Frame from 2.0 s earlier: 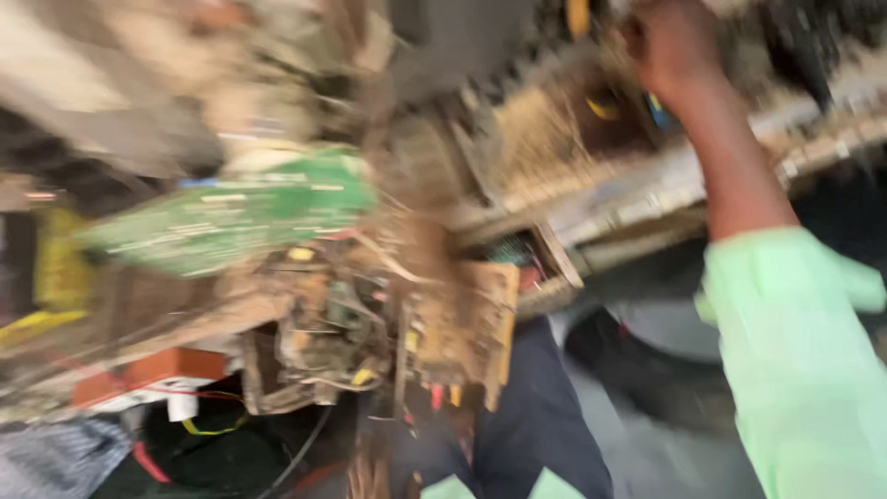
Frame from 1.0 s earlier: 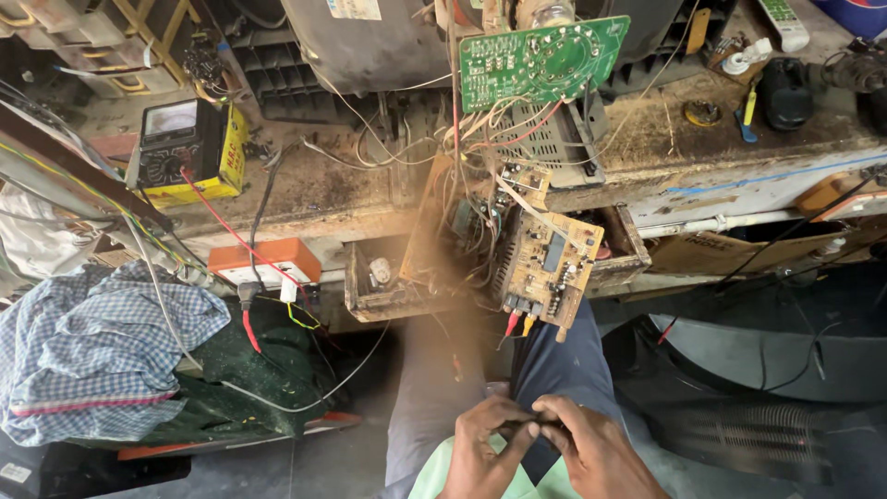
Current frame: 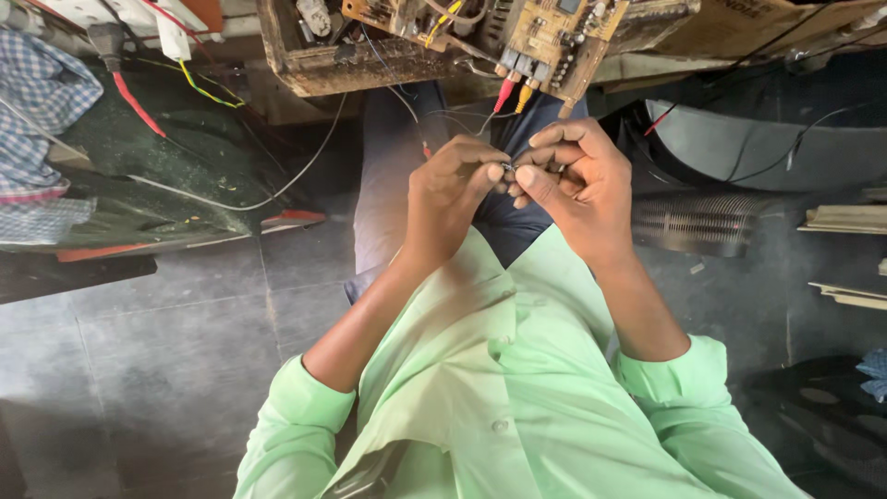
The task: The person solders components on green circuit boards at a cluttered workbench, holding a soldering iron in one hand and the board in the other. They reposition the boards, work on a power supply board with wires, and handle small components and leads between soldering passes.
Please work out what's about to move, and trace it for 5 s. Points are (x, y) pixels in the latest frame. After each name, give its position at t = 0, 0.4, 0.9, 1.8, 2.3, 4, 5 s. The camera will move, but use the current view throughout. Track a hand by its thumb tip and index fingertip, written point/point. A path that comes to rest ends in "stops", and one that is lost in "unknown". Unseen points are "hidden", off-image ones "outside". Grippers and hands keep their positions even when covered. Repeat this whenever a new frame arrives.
small black electronic component: (507, 166) (509, 165) (518, 170) (520, 172) (526, 183) hidden (580, 94)
left hand: (498, 167)/(503, 160) (496, 169)/(502, 161) (506, 173)/(510, 166) (508, 176)/(505, 168) (516, 186)/(515, 179) (513, 184)/(515, 181) (562, 96)/(561, 79)
right hand: (525, 168)/(540, 140) (530, 165)/(535, 147) (531, 177)/(537, 163) (539, 187)/(536, 173) (535, 186)/(535, 184) outside (576, 163)/(655, 83)

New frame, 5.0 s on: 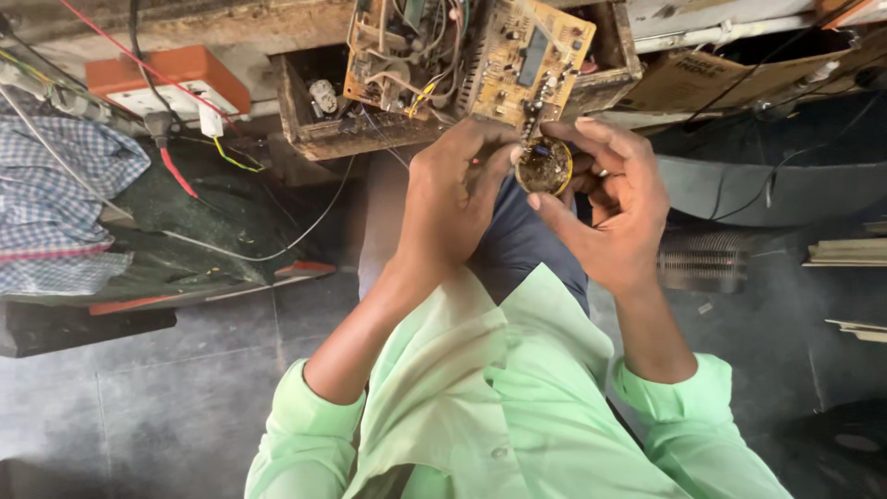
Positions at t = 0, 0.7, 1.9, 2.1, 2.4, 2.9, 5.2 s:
large brown circuit board with green underside: (485, 55) (485, 55) (485, 55) (485, 55) (485, 55) (485, 55) (503, 18)
small round yellow flux tin: (543, 166) (536, 173) hidden hidden outside stops
small black electronic component: (528, 147) (529, 155) (461, 208) (446, 213) (463, 233) (520, 229) hidden
left hand: (513, 149)/(511, 136) (512, 149)/(507, 142) (453, 210)/(447, 198) (439, 218)/(430, 208) (458, 241)/(456, 231) (157, 127)/(124, 117) (558, 155)/(592, 50)

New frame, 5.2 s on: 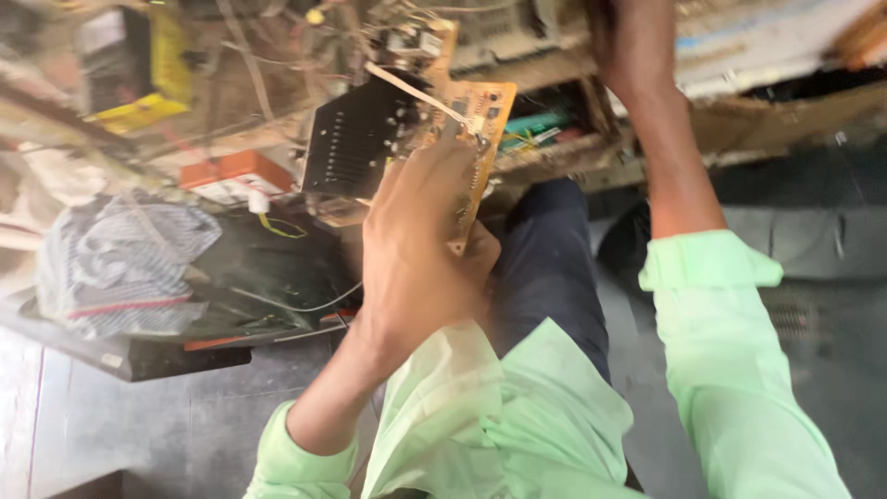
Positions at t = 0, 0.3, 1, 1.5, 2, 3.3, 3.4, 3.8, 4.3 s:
large brown circuit board with green underside: (416, 132) (311, 95) (286, 64) (290, 60) (281, 60) stops
black-handled soldering iron: hidden hidden hidden (531, 89) (415, 55) (412, 53) (413, 52) (408, 56) (392, 61)
left hand: (470, 234)/(472, 155) (323, 192)/(294, 105) (172, 82)/(186, 7) (176, 70)/(199, 1) (177, 73)/(202, 1) (181, 73)/(196, 10) (182, 73)/(197, 10) (188, 73)/(199, 9) (192, 75)/(199, 6)

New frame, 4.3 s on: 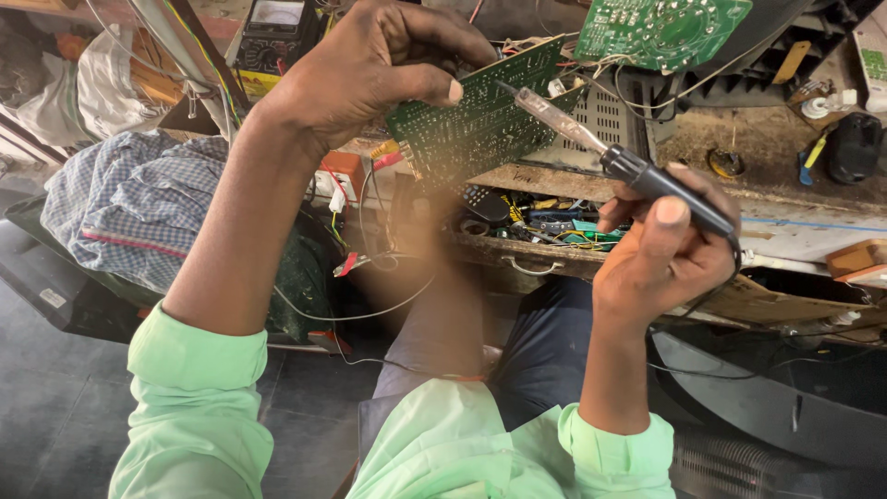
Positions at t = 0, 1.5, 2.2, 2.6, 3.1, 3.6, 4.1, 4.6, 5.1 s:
black-handled soldering iron: (613, 157) (596, 137) (589, 135) (590, 138) (590, 140) stops
left hand: (449, 99)/(487, 57) (448, 100)/(485, 58) (448, 99)/(484, 58) (450, 100)/(485, 56) (451, 99)/(486, 49) (452, 99)/(482, 48) (450, 100)/(477, 46) stops
right hand: (668, 206)/(669, 181) (659, 168)/(636, 159) (650, 165)/(625, 156) (653, 178)/(639, 154) (648, 175)/(629, 157) (651, 174)/(630, 158) (654, 170)/(628, 160) (658, 168)/(633, 158) (662, 179)/(648, 157)

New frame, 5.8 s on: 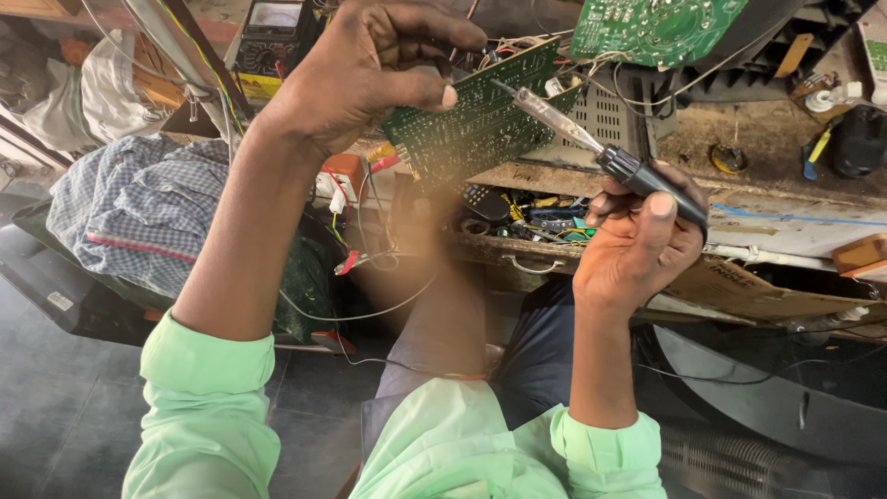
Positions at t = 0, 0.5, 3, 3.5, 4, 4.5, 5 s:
large brown circuit board with green underside: (477, 116) (476, 115) (539, 227) (535, 232) (532, 239) (524, 246) (506, 261)
small black electronic component: hidden hidden hidden hidden hidden (608, 309) (594, 297)
left hand: (443, 101)/(472, 38) (444, 103)/(473, 39) (586, 336)/(604, 310) (580, 336)/(596, 307) (574, 328)/(583, 295) (563, 323)/(574, 294) (551, 322)/(560, 293)

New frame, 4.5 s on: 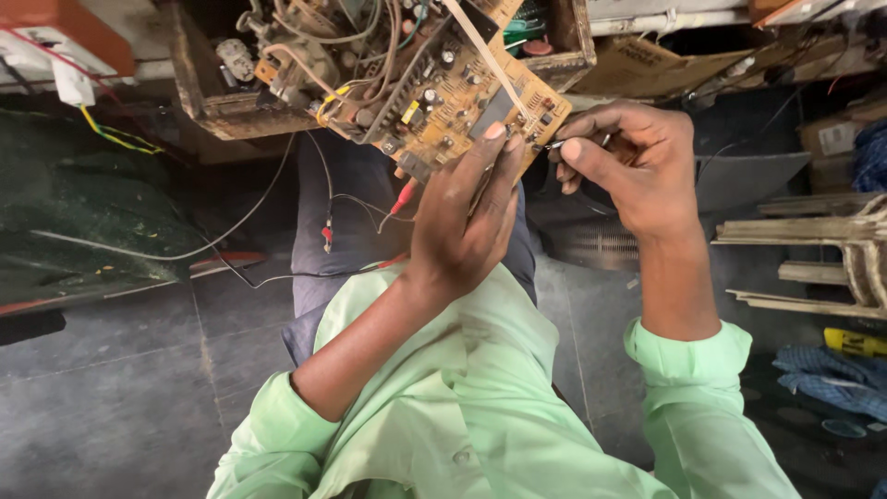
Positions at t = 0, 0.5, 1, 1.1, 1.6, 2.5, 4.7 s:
large brown circuit board with green underside: (423, 80) (402, 115) (407, 116) (408, 113) (411, 110) (442, 74) outside
small black electronic component: (553, 144) (535, 136) (515, 126) (514, 125) hidden hidden hidden
left hand: (500, 183)/(512, 141) (488, 190)/(497, 150) (496, 200)/(504, 150) (501, 198)/(509, 149) (509, 200)/(513, 146) (529, 208)/(549, 146) unknown
right hand: (570, 143)/(568, 131) (549, 153)/(531, 137) (568, 144)/(519, 136) (558, 150)/(521, 141) (577, 153)/(562, 140) (571, 160)/(593, 136) unknown

